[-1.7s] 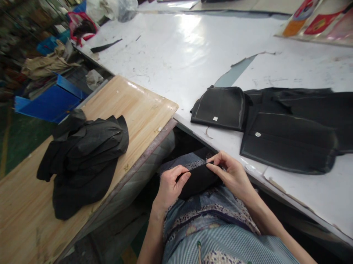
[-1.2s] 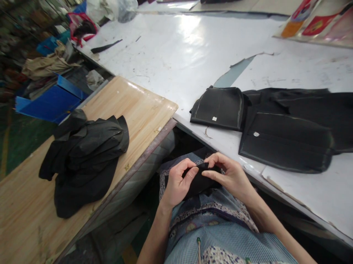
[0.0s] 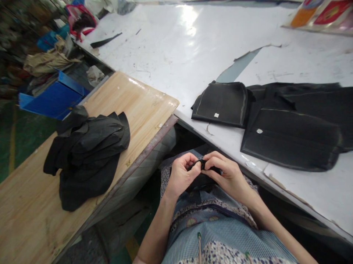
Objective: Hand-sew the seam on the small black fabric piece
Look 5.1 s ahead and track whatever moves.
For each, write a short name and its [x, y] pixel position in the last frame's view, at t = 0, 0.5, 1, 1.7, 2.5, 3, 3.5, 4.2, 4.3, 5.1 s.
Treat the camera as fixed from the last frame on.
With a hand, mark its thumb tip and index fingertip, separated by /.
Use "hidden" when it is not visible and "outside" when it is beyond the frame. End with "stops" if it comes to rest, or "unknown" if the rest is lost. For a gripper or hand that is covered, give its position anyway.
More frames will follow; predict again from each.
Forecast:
small black fabric piece: [200, 176] [205, 179] [207, 179] [205, 178] [202, 175] [196, 174] [198, 172] [192, 171] stops
left hand: [201, 163]/[198, 168] [204, 165]/[201, 170] [205, 167]/[201, 171] [204, 166]/[201, 171] [207, 172]/[201, 173] [189, 169]/[186, 176] [194, 172]/[190, 178] [181, 163]/[179, 172] [181, 163]/[179, 171] [179, 159]/[176, 169]
right hand: [204, 170]/[208, 173] [204, 165]/[206, 161] [208, 167]/[210, 162] [208, 173]/[210, 171] [206, 168]/[210, 170] [204, 173]/[207, 167] [193, 178]/[195, 172] [205, 168]/[211, 162] [204, 169]/[210, 163] [206, 160]/[208, 163]

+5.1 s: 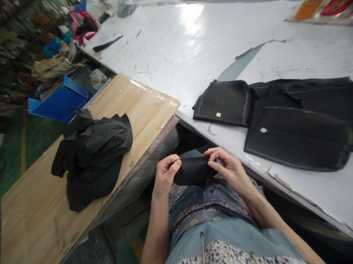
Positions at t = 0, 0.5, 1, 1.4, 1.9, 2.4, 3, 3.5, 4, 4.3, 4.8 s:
left hand: [181, 160]/[178, 170] [185, 162]/[184, 171] [187, 162]/[185, 169] [183, 162]/[183, 169] [173, 161]/[172, 168] [171, 160]/[170, 169] [169, 160]/[169, 169] [179, 167]/[182, 164] [191, 162]/[190, 175] [191, 161]/[191, 172] [195, 164]/[193, 170]
right hand: [208, 161]/[211, 164] [203, 164]/[206, 166] [200, 161]/[204, 165] [201, 162]/[207, 165] [207, 159]/[209, 166] [206, 158]/[211, 164] [208, 161]/[214, 166] [198, 165]/[206, 167] [192, 176]/[200, 173] [195, 172]/[203, 172] [197, 171]/[203, 174]

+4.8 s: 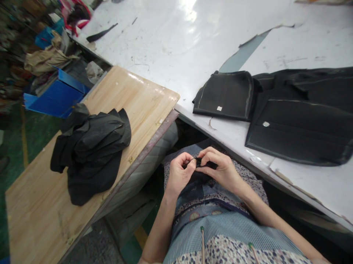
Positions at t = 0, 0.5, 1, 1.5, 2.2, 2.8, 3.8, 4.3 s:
small black fabric piece: [199, 166] [202, 173] [206, 174] [207, 172] [201, 169] [201, 169] [201, 166] [203, 168]
left hand: [195, 159]/[193, 166] [198, 162]/[195, 169] [201, 165]/[198, 171] [200, 165]/[199, 170] [207, 169]/[203, 170] [207, 170]/[200, 169] [203, 163]/[199, 159] [202, 164]/[196, 165]
right hand: [197, 167]/[204, 169] [200, 164]/[202, 160] [203, 167]/[207, 160] [208, 161]/[205, 163] [207, 163]/[211, 167] [207, 168]/[209, 171] [208, 160]/[208, 163] [208, 161]/[208, 163]

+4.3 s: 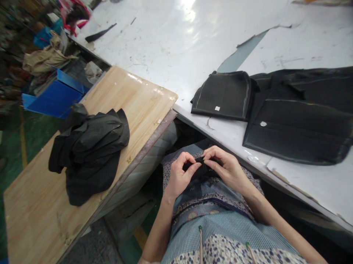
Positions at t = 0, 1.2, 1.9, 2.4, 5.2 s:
small black fabric piece: [201, 168] [196, 174] [189, 174] [188, 173] [59, 144]
black fabric piece with white stitching and round sticker: [297, 132] [297, 132] [297, 132] [297, 132] [224, 135]
left hand: [199, 164]/[194, 165] [192, 163]/[188, 171] [187, 165]/[181, 175] [182, 163]/[176, 174] [203, 167]/[211, 148]
right hand: [205, 160]/[206, 163] [197, 165]/[201, 167] [196, 167]/[199, 166] [195, 164]/[202, 166] [226, 175]/[216, 168]

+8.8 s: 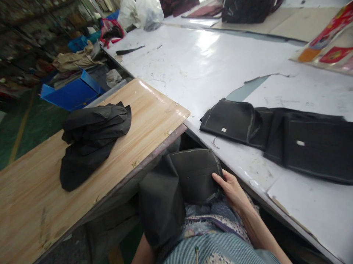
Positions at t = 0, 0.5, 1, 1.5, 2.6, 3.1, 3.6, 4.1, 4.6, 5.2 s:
black fabric piece with white stitching and round sticker: [185, 182] [185, 185] [183, 189] [188, 183] [190, 185] [189, 184] [189, 185] [190, 185] [189, 187] [199, 189]
right hand: [212, 174]/[208, 170] [210, 188]/[205, 172] [213, 174]/[206, 168] [204, 168]/[201, 165] [206, 166]/[208, 170] [199, 172]/[201, 176] [200, 171]/[206, 175] [202, 171]/[208, 175] [202, 171]/[207, 174] [196, 175]/[202, 179]

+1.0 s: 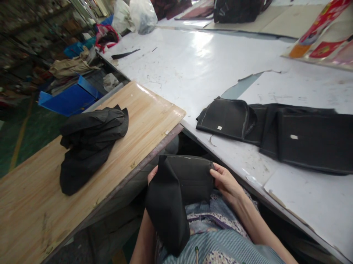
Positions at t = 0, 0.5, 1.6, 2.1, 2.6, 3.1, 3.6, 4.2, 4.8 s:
black fabric piece with white stitching and round sticker: [181, 188] [186, 181] [188, 183] [187, 182] [187, 183] [188, 183] [187, 185] [197, 187] [194, 187]
left hand: [162, 164]/[166, 165] [178, 164]/[153, 148] [173, 170]/[169, 173] [174, 168]/[173, 172] [173, 167]/[173, 175] [175, 176]/[174, 171] [170, 172]/[172, 176] [191, 177]/[189, 176] [188, 172]/[185, 178]
right hand: [209, 171]/[203, 166] [201, 165]/[198, 163] [202, 164]/[205, 168] [196, 170]/[198, 174] [197, 169]/[203, 173] [199, 169]/[205, 172] [199, 169]/[205, 172] [193, 173]/[199, 176] [205, 170]/[207, 171]

